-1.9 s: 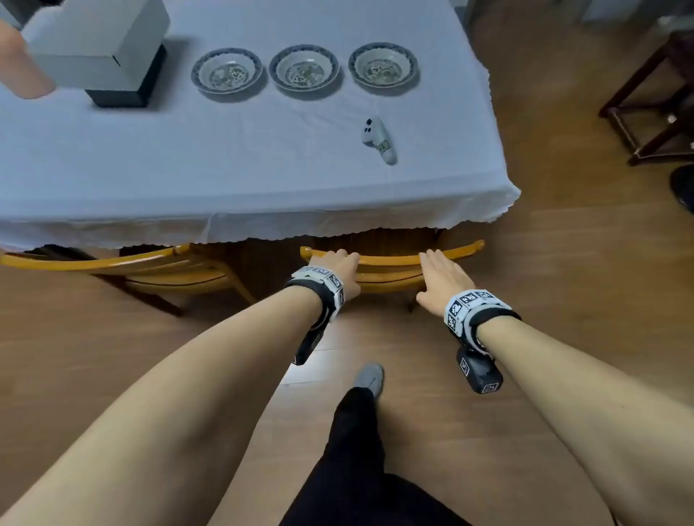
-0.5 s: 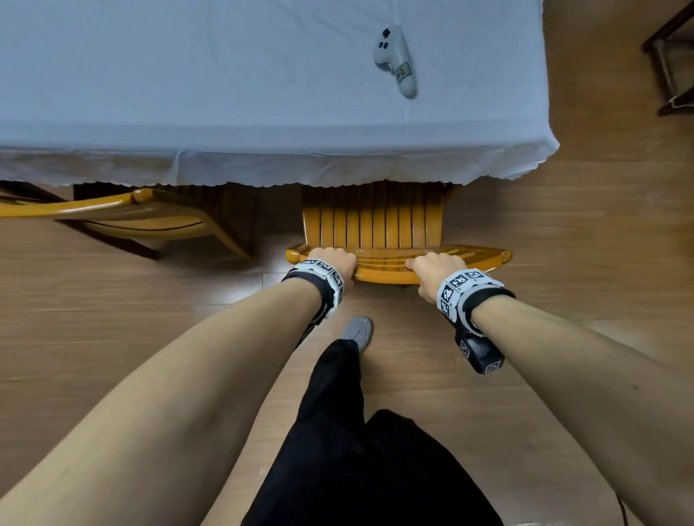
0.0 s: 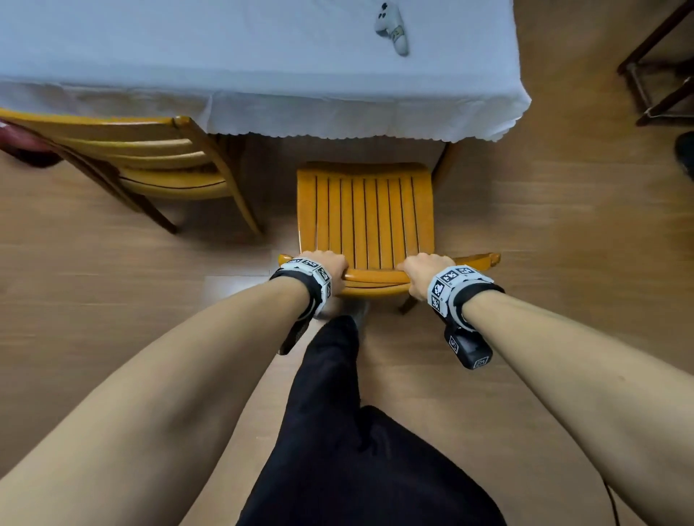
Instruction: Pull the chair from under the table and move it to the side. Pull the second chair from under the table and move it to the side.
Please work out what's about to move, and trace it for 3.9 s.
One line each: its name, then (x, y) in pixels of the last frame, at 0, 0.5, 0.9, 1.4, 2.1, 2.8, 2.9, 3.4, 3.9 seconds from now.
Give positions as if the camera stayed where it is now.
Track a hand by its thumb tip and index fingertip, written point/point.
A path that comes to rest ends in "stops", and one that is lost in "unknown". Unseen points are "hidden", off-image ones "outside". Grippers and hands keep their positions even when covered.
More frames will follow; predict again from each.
yellow wooden slatted chair: (371, 233) (359, 319) (357, 366) stops
yellow wooden slatted chair: (146, 168) (146, 168) (146, 168) (146, 168) (146, 168) (146, 168) (146, 168) (146, 168) (167, 179)
left hand: (340, 281)/(338, 282) (311, 442)/(314, 438) outside outside outside outside outside (49, 142)/(60, 114) (57, 134)/(69, 135)
right hand: (414, 285)/(403, 270) (403, 455)/(389, 427) outside outside (92, 345)/(98, 288) (45, 134)/(58, 113) (61, 134)/(68, 114) (117, 146)/(120, 106) (117, 142)/(123, 138)

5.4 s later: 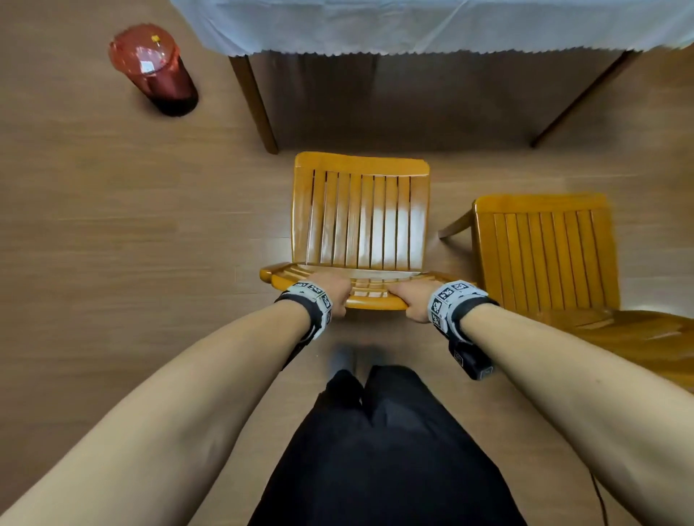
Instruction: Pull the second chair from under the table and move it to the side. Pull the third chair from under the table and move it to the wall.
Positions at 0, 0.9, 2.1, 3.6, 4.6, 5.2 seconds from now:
yellow wooden slatted chair: (360, 233) (365, 259) (365, 259) hidden hidden hidden
left hand: (339, 304)/(338, 301) (341, 404)/(338, 363) outside outside outside outside
right hand: (407, 310)/(391, 300) (386, 392)/(395, 358) outside outside outside outside

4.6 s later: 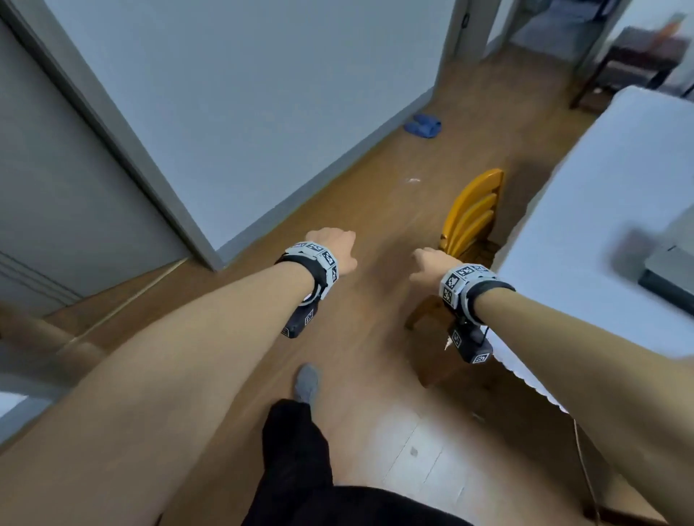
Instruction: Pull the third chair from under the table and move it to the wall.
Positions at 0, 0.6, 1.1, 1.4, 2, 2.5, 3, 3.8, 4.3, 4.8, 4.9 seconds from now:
yellow wooden slatted chair: (468, 239) (468, 239) (468, 239) (466, 221) (467, 241) (468, 238) (434, 223) (366, 213) (336, 216) (348, 194) (353, 185)
left hand: (347, 258)/(343, 250) (443, 173)/(445, 172) (477, 157)/(480, 156) (473, 173)/(486, 184) (468, 189)/(469, 198) (463, 188)/(467, 198) (392, 185)/(396, 193) (313, 199)/(321, 203) (283, 219)/(292, 222) (305, 188)/(316, 190) (317, 177)/(328, 178)
right hand: (411, 274)/(415, 257) (478, 212)/(488, 211) (493, 196)/(499, 201) (488, 202)/(496, 212) (446, 209)/(457, 217) (440, 213)/(449, 216) (386, 211)/(392, 210) (326, 230)/(327, 225) (316, 246)/(312, 241) (335, 212)/(334, 209) (351, 199)/(347, 197)

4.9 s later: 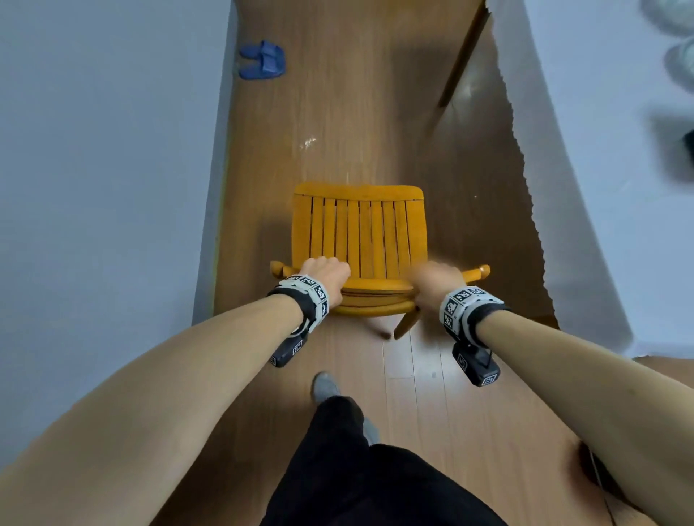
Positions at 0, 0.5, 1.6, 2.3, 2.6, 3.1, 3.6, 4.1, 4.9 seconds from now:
yellow wooden slatted chair: (362, 249) (365, 160) outside outside outside outside outside (262, 126) (262, 126)
left hand: (335, 290)/(342, 275) (335, 188)/(343, 179) outside outside outside outside outside outside outside
right hand: (415, 295)/(401, 292) (412, 188)/(395, 189) outside outside outside outside outside outside outside

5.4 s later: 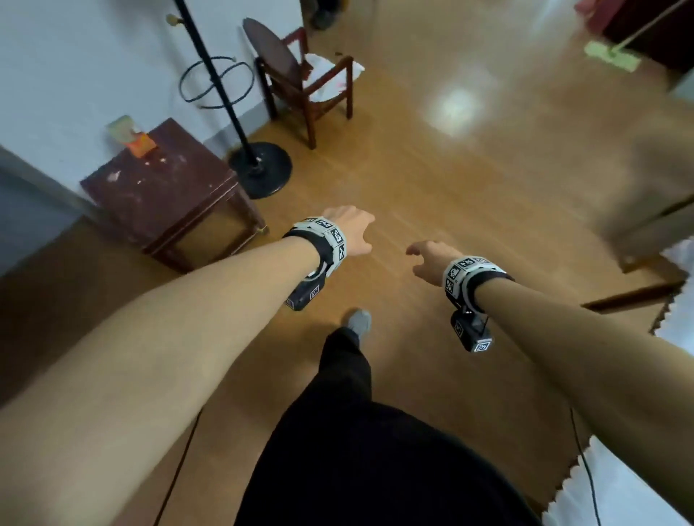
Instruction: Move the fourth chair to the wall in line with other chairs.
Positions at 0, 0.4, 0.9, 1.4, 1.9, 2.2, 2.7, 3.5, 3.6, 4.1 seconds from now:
left hand: (370, 244)/(371, 218) (517, 150)/(531, 139) (691, 114)/outside outside outside outside outside outside outside outside
right hand: (415, 268)/(407, 252) (551, 210)/(549, 199) outside outside outside outside outside outside outside outside

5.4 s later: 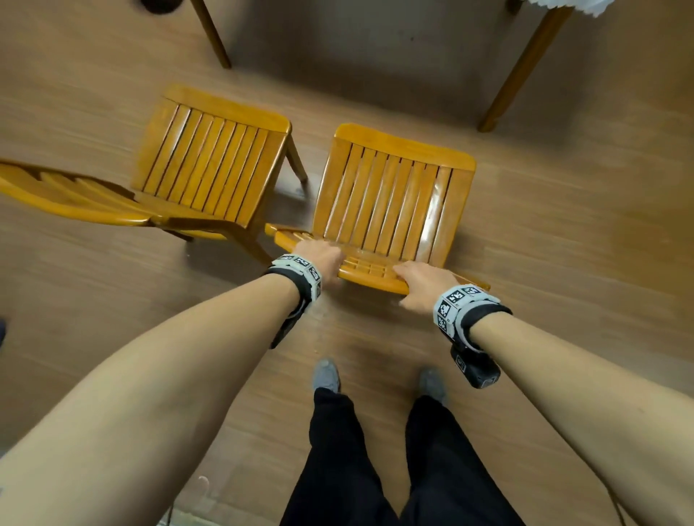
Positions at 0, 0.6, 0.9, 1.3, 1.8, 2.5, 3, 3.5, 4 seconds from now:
yellow wooden slatted chair: (190, 179) (190, 179) (190, 179) (192, 173) (185, 141) (112, 81) (54, 36) outside outside
left hand: (335, 277)/(335, 266) (112, 234)/(113, 197) (59, 221)/(66, 188) (20, 197)/(49, 197) (7, 130)/(31, 136) outside outside outside outside
right hand: (395, 300)/(395, 279) (155, 236)/(172, 201) (95, 235)/(119, 212) (113, 226)/(112, 219) (103, 141)/(98, 135) (69, 12)/(61, 20) outside outside outside

